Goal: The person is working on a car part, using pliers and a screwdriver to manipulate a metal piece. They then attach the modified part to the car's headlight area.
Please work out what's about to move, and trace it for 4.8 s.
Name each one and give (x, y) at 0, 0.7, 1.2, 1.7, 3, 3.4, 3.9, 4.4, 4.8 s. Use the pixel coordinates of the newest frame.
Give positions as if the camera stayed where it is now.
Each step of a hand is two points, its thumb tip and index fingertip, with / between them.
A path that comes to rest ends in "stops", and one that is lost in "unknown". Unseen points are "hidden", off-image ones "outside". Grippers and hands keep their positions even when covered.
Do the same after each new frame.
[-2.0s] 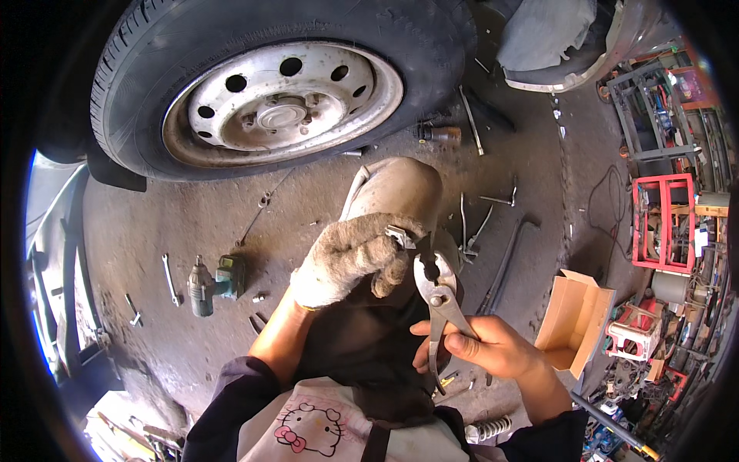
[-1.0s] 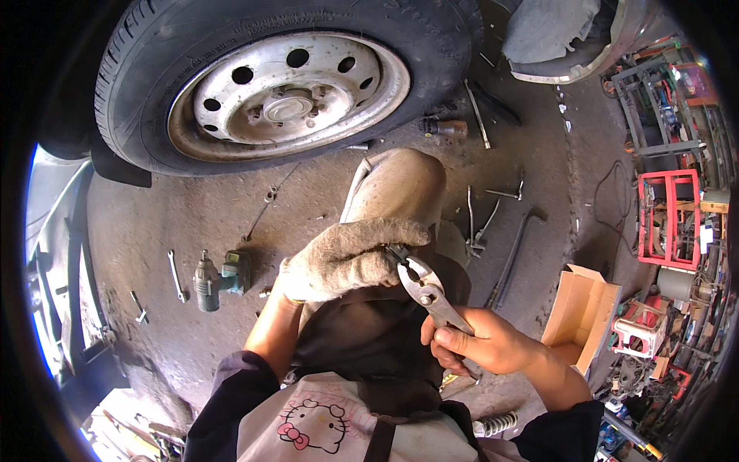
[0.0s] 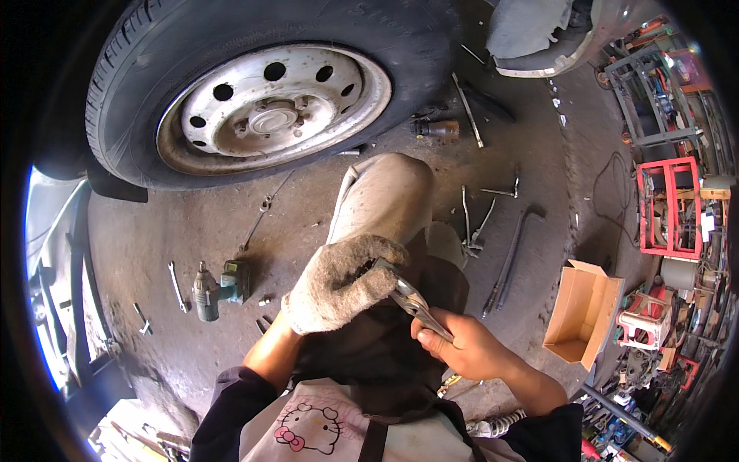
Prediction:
silver slip-joint pliers: (416, 305) (422, 282) (432, 305) (433, 320) (423, 322) (426, 326) (436, 304) (452, 312) (429, 314)
small metal clip: (379, 264) (396, 253) (401, 257) (388, 254) (389, 278) (393, 282) (417, 259) (405, 244) (409, 248)
left hand: (393, 282)/(398, 264) (392, 233)/(388, 234) (407, 287)/(415, 244) (364, 265)/(392, 247) (379, 266)/(413, 268) (392, 274)/(415, 275) (407, 248)/(424, 253) (400, 262)/(409, 228) (405, 266)/(400, 235)
right hand: (419, 336)/(416, 336) (443, 306)/(442, 285) (434, 334)/(415, 315) (452, 354)/(415, 341) (442, 350)/(408, 346) (441, 352)/(412, 356) (428, 335)/(422, 342) (453, 345)/(425, 327) (441, 366)/(392, 340)

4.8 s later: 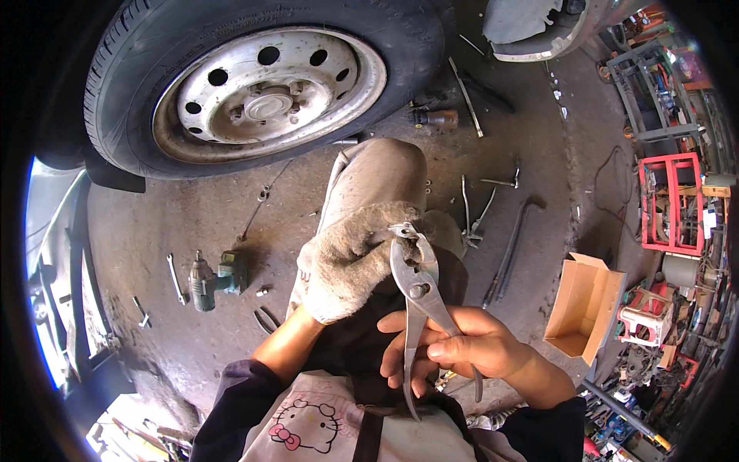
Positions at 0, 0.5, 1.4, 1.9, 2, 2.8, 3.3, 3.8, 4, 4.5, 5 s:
silver slip-joint pliers: (423, 298) (393, 295) (394, 301) (395, 302) (395, 302) (447, 276) (444, 253) (441, 250) (442, 247) (438, 245) (443, 234)
small metal clip: (403, 231) (386, 226) (388, 234) (387, 235) (388, 236) (384, 209) (395, 206) (392, 210) (392, 209) (396, 212) (383, 201)
left hand: (398, 249)/(394, 218) (396, 242)/(387, 221) (386, 242)/(373, 224) (390, 244)/(382, 222) (392, 244)/(383, 222) (390, 227)/(388, 189) (394, 226)/(396, 191) (390, 226)/(395, 196) (391, 225)/(394, 198) (393, 229)/(399, 205) (387, 213)/(386, 182)
right hand: (435, 352)/(385, 325) (407, 365)/(349, 315) (403, 367)/(347, 330) (406, 372)/(357, 348) (404, 372)/(361, 349) (456, 331)/(415, 293) (464, 304)/(447, 299) (467, 296)/(455, 297) (467, 291)/(456, 292) (466, 285)/(452, 282) (459, 272)/(443, 261)

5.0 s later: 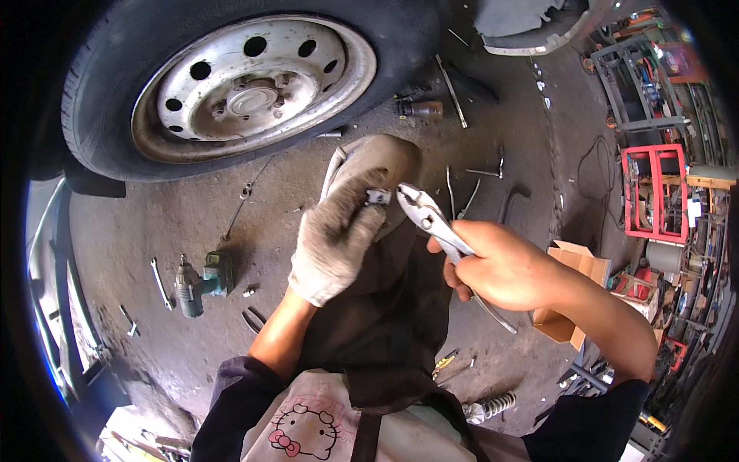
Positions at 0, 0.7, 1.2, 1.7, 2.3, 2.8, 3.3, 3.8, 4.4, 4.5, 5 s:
silver slip-joint pliers: (439, 230) (445, 217) (445, 215) (441, 216) (433, 214) (441, 212) (448, 218) (443, 228) (436, 227) (434, 226) (444, 235)
small metal clip: (378, 198) (375, 213) (380, 222) (383, 223) (380, 221) (385, 215) (387, 219) (384, 227) (381, 226) (383, 225) (375, 211)
left hand: (382, 211)/(380, 178) (346, 191)/(390, 204) (366, 195)/(395, 201) (375, 210)/(387, 227) (365, 200)/(389, 218) (368, 194)/(388, 217) (367, 198)/(391, 210) (370, 206)/(388, 222) (368, 207)/(382, 225) (370, 207)/(383, 227) (354, 196)/(382, 201)
right hand: (457, 268)/(439, 257) (482, 232)/(456, 182) (483, 219)/(445, 173) (480, 218)/(445, 173) (471, 218)/(439, 181) (471, 225)/(458, 185) (460, 224)/(460, 182) (469, 233)/(459, 192) (454, 221)/(457, 201) (448, 221)/(457, 207) (470, 245)/(465, 236)

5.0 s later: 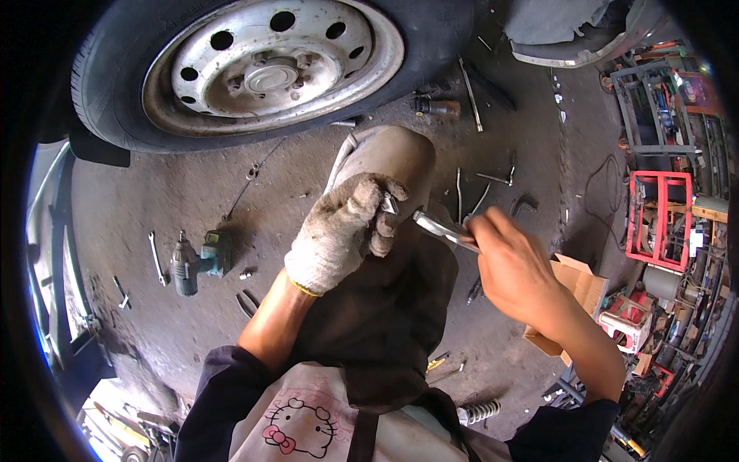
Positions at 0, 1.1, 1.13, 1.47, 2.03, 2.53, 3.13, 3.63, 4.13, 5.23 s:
silver slip-joint pliers: (455, 236) (427, 255) (428, 255) (425, 255) (430, 255) (429, 252) (436, 269) (440, 292) (444, 304) (468, 257)
small metal clip: (389, 203) (402, 199) (402, 199) (401, 200) (399, 204) hidden hidden hidden hidden (401, 228)
left hand: (370, 185)/(397, 194) (382, 203)/(401, 191) (381, 203)/(399, 191) (375, 204)/(391, 195) (377, 211)/(384, 200) (408, 229)/(409, 208) (409, 259)/(407, 257) (418, 297)/(426, 283) (424, 322)/(431, 300) (394, 199)/(424, 206)
right hand: (481, 248)/(476, 238) (444, 302)/(413, 271) (444, 302)/(413, 271) (439, 297)/(418, 289) (441, 294)/(425, 282) (448, 281)/(445, 270) (463, 272)/(468, 266) (461, 291)/(466, 285) (455, 299)/(459, 292) (488, 268)/(491, 246)

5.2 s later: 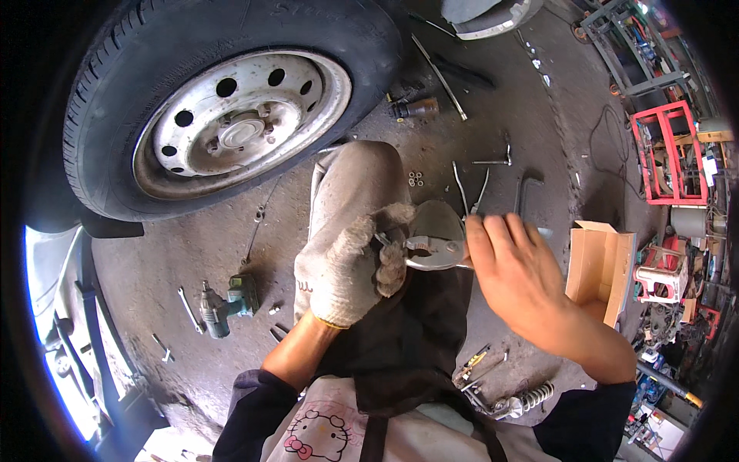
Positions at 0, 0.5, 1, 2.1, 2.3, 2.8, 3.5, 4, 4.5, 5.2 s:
silver slip-joint pliers: (456, 252) (425, 272) (420, 272) (420, 275) (422, 277) (407, 303) (394, 266) (408, 255) (400, 252) (395, 267)
small metal clip: (382, 239) (389, 227) (391, 226) (389, 231) (394, 234) (385, 253) (356, 220) (355, 198) (353, 183) (352, 192)
left hand: (366, 215)/(403, 212) (360, 227)/(394, 205) (367, 232)/(404, 208) (365, 244)/(408, 219) (374, 244)/(409, 216) (368, 210)/(401, 239) (328, 175)/(365, 206) (325, 158)/(375, 164) (354, 173)/(368, 175) (321, 171)/(374, 183)
right hand: (479, 258)/(476, 236) (442, 309)/(418, 295) (439, 309)/(416, 300) (432, 307)/(418, 304) (434, 310)/(420, 308) (410, 332)/(394, 331) (423, 328)/(397, 314) (440, 322)/(410, 322) (437, 326)/(418, 290) (444, 361)/(406, 315)

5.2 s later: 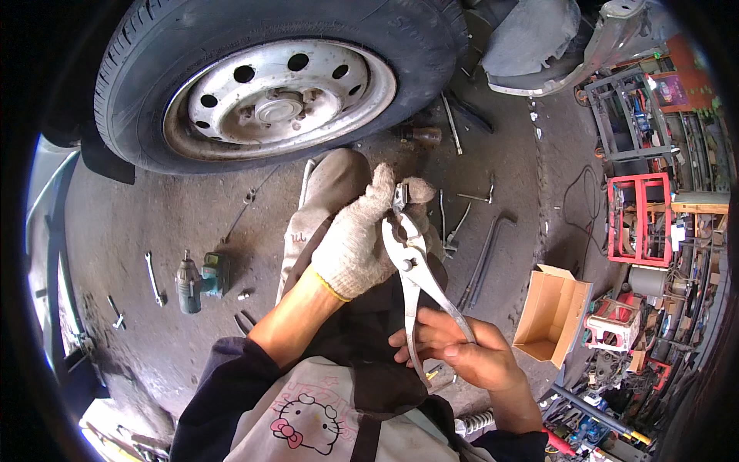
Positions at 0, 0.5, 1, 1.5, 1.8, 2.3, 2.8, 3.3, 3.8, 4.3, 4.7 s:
silver slip-joint pliers: (413, 267) (409, 261) (405, 265) (409, 277) (410, 272) (392, 258) (380, 260) (380, 217) (374, 192) (386, 213) (348, 215)
small metal clip: (401, 195) (396, 196) (386, 198) (397, 219) (395, 228) (388, 203) (382, 185) (378, 173) (385, 167) (416, 197) (363, 201)
left hand: (377, 170)/(420, 193) (370, 171)/(414, 195) (361, 174)/(401, 193) (383, 188)/(421, 211) (389, 202)/(409, 206) (385, 190)/(408, 197) (383, 212)/(389, 201) (400, 222)/(409, 241) (390, 221)/(382, 209) (384, 222)/(369, 219) (346, 223)/(334, 226)
right hand: (451, 349)/(414, 310) (435, 345)/(394, 307) (431, 345)/(388, 307) (410, 335)/(392, 330) (418, 323)/(405, 319) (399, 301)/(392, 297) (389, 305)/(385, 295) (369, 282)/(392, 258) (440, 269)/(442, 267) (460, 290)/(468, 288) (448, 297)/(451, 294)

